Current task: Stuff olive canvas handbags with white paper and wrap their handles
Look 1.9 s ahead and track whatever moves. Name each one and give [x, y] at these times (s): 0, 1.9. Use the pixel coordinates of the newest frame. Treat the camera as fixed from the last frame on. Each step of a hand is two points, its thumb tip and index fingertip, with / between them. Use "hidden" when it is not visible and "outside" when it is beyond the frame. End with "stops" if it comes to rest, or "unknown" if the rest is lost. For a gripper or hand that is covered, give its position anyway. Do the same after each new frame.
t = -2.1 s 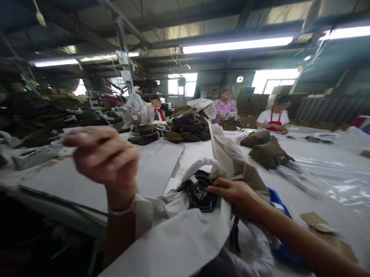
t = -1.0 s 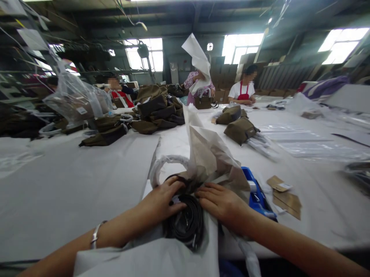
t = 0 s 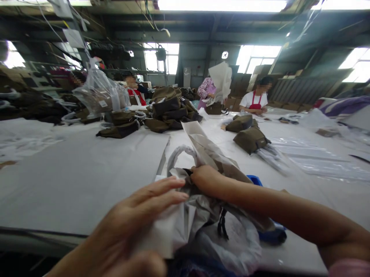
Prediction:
large white stuffing paper sheet: [191, 196] [209, 193]
left hand: [180, 237]/[184, 195] [188, 227]/[189, 230]
right hand: [196, 182]/[195, 183] [205, 210]/[199, 212]

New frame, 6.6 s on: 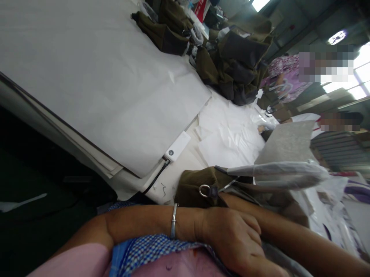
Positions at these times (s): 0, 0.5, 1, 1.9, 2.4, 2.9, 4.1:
olive canvas handbag with wrapped handles: [223, 196] [228, 202] [235, 204] [304, 271] [304, 271] [304, 271] [293, 268]
left hand: outside [258, 266]/[257, 266] [278, 250]/[259, 229] outside/[353, 233] [367, 221]/outside outside/[363, 242] [304, 244]/[359, 252]

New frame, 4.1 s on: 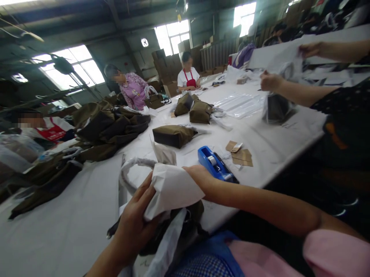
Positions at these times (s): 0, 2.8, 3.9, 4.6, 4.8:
olive canvas handbag with wrapped handles: [165, 227] [158, 224] [148, 241] [152, 237] [159, 234]
large white stuffing paper sheet: [171, 185] hidden [138, 240] hidden hidden
left hand: [159, 206]/[162, 180] [174, 200]/[183, 194] [102, 234]/[114, 239] [170, 206]/[167, 219] unknown

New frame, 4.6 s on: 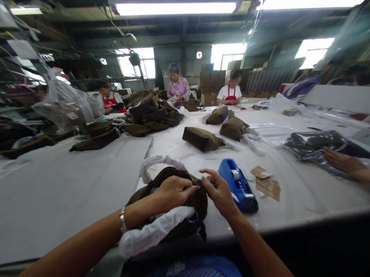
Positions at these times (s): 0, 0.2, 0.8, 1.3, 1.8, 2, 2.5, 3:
olive canvas handbag with wrapped handles: [171, 206] [175, 207] [174, 204] [174, 205] [175, 202] [174, 203] [168, 209] [169, 220]
right hand: [204, 177]/[201, 171] [210, 172]/[208, 168] [208, 174]/[207, 168] [210, 177]/[208, 170] [214, 178]/[211, 170] [211, 181]/[208, 174] [205, 190]/[209, 174] [188, 191]/[187, 207]

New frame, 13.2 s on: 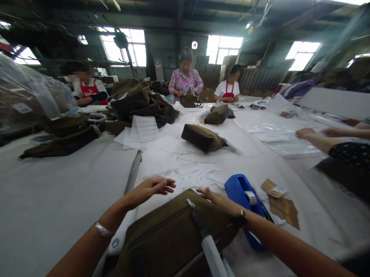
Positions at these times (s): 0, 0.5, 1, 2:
olive canvas handbag with wrapped handles: [176, 239] [172, 271] outside [144, 275]
right hand: [203, 187]/[194, 189] [243, 223]/[219, 216] [240, 227]/[225, 215] [88, 203]/[92, 177]

